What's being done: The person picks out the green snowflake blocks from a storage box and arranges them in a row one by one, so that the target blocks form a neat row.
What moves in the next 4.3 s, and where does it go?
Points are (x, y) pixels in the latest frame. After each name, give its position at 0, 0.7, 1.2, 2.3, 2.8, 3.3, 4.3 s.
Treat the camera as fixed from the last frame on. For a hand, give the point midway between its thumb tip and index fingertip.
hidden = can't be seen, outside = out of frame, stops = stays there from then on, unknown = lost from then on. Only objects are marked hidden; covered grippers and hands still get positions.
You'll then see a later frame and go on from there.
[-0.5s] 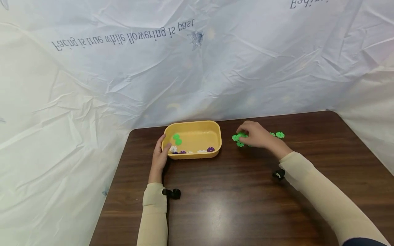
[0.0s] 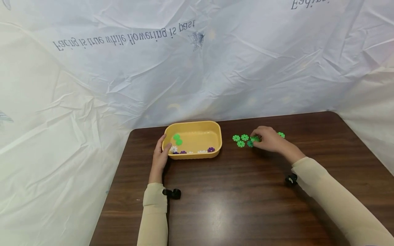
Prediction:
green snowflake block: (255, 140) (261, 141) (260, 143) (265, 141) stops
green snowflake block: (179, 142) (179, 142) (179, 142) (179, 142) (179, 142) (179, 143) (193, 150)
right hand: (255, 140) (261, 143) (261, 144) (207, 139) (188, 145) (183, 147) (199, 150)

